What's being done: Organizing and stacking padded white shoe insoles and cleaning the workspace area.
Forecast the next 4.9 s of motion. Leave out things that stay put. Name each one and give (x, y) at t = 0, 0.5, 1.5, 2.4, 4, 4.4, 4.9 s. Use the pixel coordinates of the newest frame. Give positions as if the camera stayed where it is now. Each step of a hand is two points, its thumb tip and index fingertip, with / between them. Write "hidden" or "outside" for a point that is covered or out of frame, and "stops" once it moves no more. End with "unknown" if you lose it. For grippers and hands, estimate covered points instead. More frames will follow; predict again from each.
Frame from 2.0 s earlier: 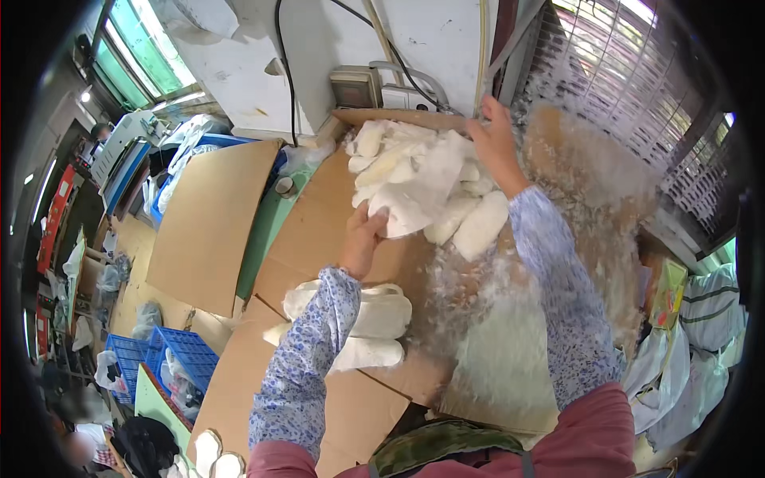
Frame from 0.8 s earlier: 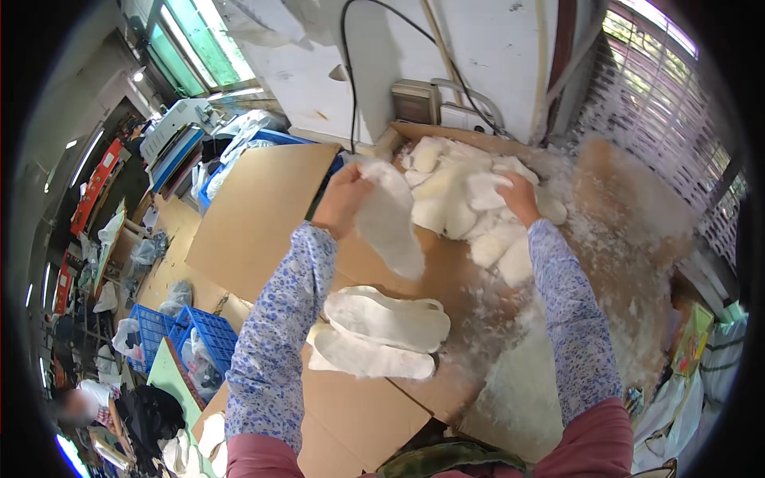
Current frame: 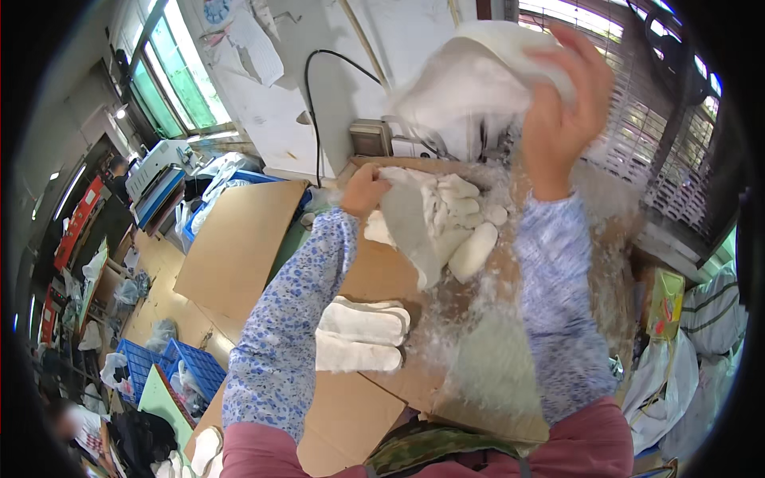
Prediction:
white padded insole: (410, 223) (387, 176) (386, 274) (348, 338) (358, 338) stops
white padded insole: (478, 74) (621, 43) (441, 250) hidden hidden hidden hidden
white padded insole: hidden hidden hidden hidden (402, 259) (401, 216) (407, 186)
white padded insole: hidden hidden hidden hidden (453, 227) (469, 213) (463, 251)
left hand: (386, 186)/(383, 179) (373, 150)/(368, 150) (400, 199)/(411, 180) (284, 318)/(281, 311) (397, 223)/(397, 220) (365, 178)/(362, 176) (387, 165)/(382, 155)
right hand: (499, 93)/(497, 76) (507, 126)/(502, 118) (418, 178)/(408, 160) (390, 348)/(397, 353) (478, 191)/(464, 178) (464, 184)/(445, 175) (445, 215)/(433, 203)

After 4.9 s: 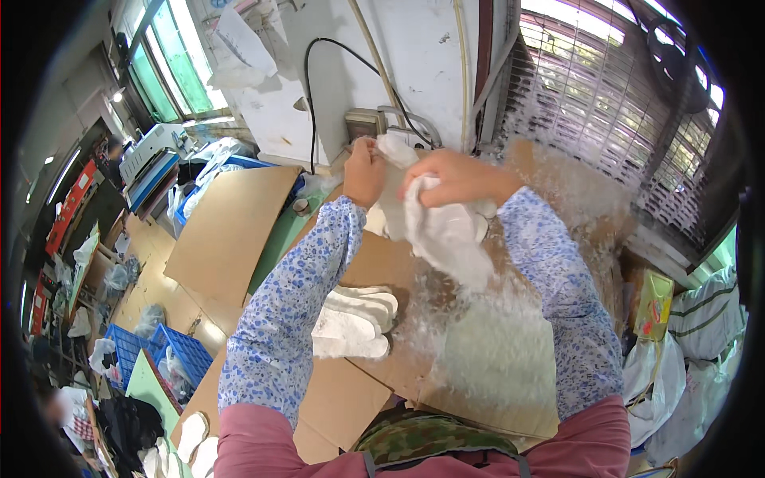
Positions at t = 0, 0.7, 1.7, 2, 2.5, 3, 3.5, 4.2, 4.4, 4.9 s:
white padded insole: (447, 237) (443, 213) (404, 180) (369, 188) (325, 223) (318, 242) (337, 313) (333, 330) stops
left hand: (376, 153)/(371, 143) (413, 176)/(413, 143) (362, 129)/(365, 111) (345, 150)/(351, 114) (291, 153)/(297, 129) (285, 219)/(283, 207) (306, 311)/(302, 284) (316, 330)/(309, 311) (307, 321)/(302, 298) (354, 201)/(353, 190)
right hand: (431, 200)/(419, 190) (413, 156)/(415, 149) (423, 140)/(428, 119) (423, 196)/(419, 178) (395, 278)/(392, 275) (352, 286)/(349, 257) (363, 325)/(365, 303) (383, 223)/(376, 207) (385, 195)/(387, 195) (392, 186)/(395, 193)

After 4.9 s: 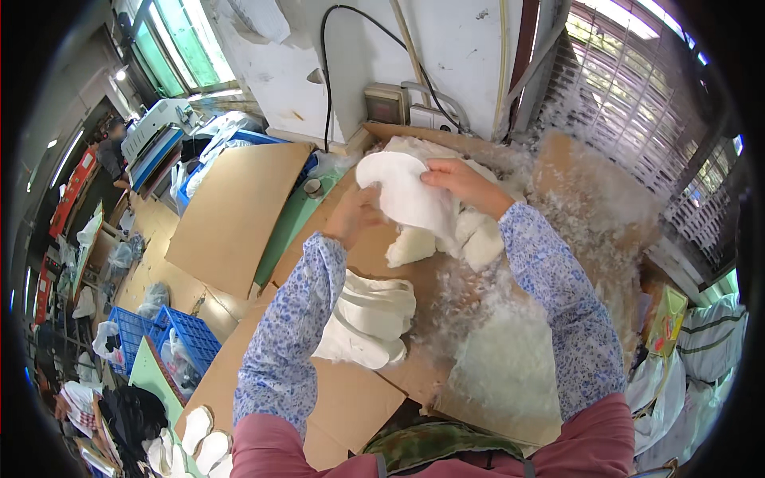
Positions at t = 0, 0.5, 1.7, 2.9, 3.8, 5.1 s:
white padded insole: (409, 197) (411, 211) (430, 154) (381, 150) (350, 206) (312, 322)
left hand: (377, 194)/(374, 179) (381, 185)/(388, 173) (359, 161)/(372, 136) (332, 90)/(342, 91) (275, 148)/(288, 140) (255, 307)/(261, 294)
right hand: (422, 179)/(425, 187) (426, 199)/(410, 183) (461, 143)/(463, 130) (487, 245)/(489, 228) (422, 271)/(415, 229) (365, 342)/(351, 320)

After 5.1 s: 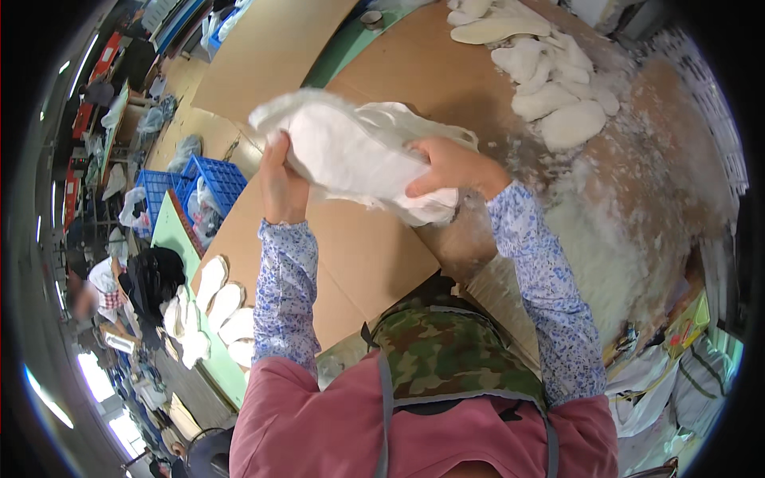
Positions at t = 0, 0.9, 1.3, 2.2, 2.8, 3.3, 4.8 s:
white padded insole: (349, 155) (383, 165) stops
bunch of white padded insoles: hidden hidden hidden (527, 91) (529, 40) (539, 46) (535, 66)
left hand: (279, 135)/(289, 121) (392, 184)/(404, 160) (400, 185)/(409, 159) (397, 159)/(426, 138) (472, 61)/(480, 38) (533, 12)/(530, 11) (517, 32)/(525, 28)
right hand: (413, 192)/(400, 161) (449, 169)/(465, 159) (431, 191)/(435, 192) (537, 110)/(534, 98) (534, 31)/(547, 44) outside (548, 69)/(540, 56)

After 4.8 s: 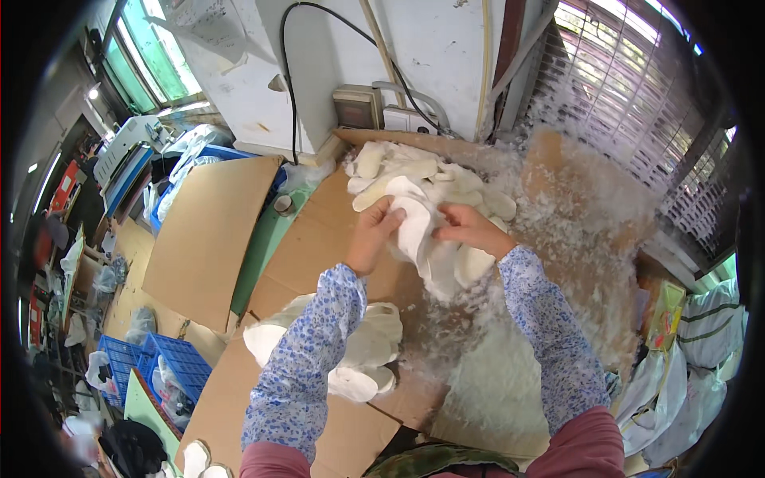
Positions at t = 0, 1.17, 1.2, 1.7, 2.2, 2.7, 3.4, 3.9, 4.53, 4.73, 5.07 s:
bunch of white padded insoles: (421, 233) (282, 203) (280, 203) (398, 193) (390, 208) (400, 274) (401, 298) (350, 235) (384, 229) (411, 204) (430, 234)
white padded insole: hidden (423, 191) (422, 186) (459, 194) (474, 216) (475, 249) (455, 251) (470, 255) (582, 316) (513, 166) (434, 241)
left hand: (396, 210)/(403, 200) (260, 184)/(263, 172) (263, 184)/(267, 170) (377, 179)/(384, 156) (389, 176)/(404, 153) (401, 236)/(435, 196) (378, 258)/(413, 211) (330, 199)/(344, 170) (350, 191)/(349, 178) (385, 174)/(389, 160) (408, 174)/(409, 162)
right hand: (432, 229)/(424, 216) (406, 165)/(407, 160) (403, 161)/(405, 155) (452, 159)/(444, 147) (473, 165)/(456, 154) (464, 153)/(452, 123) (463, 242)/(466, 229) (470, 191)/(469, 195) (492, 166)/(487, 164) (520, 153)/(521, 148) (436, 162)/(422, 184)

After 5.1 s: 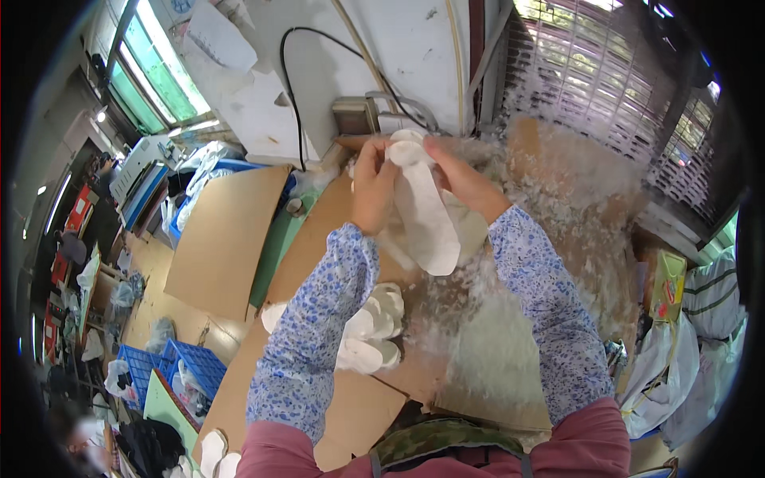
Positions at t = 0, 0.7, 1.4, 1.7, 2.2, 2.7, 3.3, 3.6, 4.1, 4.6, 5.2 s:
bunch of white padded insoles: (421, 203) (482, 141) (473, 148) (451, 161) (434, 222) (366, 318) (332, 323) (317, 268) (360, 267) stops
white padded insole: (441, 227) (441, 227) (441, 227) (441, 227) (441, 227) (441, 227) (441, 227) (441, 227) (441, 223) (459, 183) (469, 192)
left hand: (398, 156)/(399, 147) (355, 164)/(348, 171) (457, 279)/(451, 256) (419, 209)/(404, 173) (376, 318)/(375, 296) (372, 348)/(351, 299) (320, 359)/(317, 346) (285, 272)/(286, 252) (317, 270)/(327, 246) (337, 231)/(349, 211) (448, 159)/(453, 140)
right hand: (420, 146)/(413, 166) (489, 125)/(475, 110) (439, 86)/(439, 81) (425, 117)/(422, 106) (427, 188)/(410, 172) (366, 313)/(344, 299) (329, 256)/(329, 243) (370, 246)/(371, 241) (418, 257)/(422, 239) (467, 159)/(469, 154) (461, 143)/(460, 137)

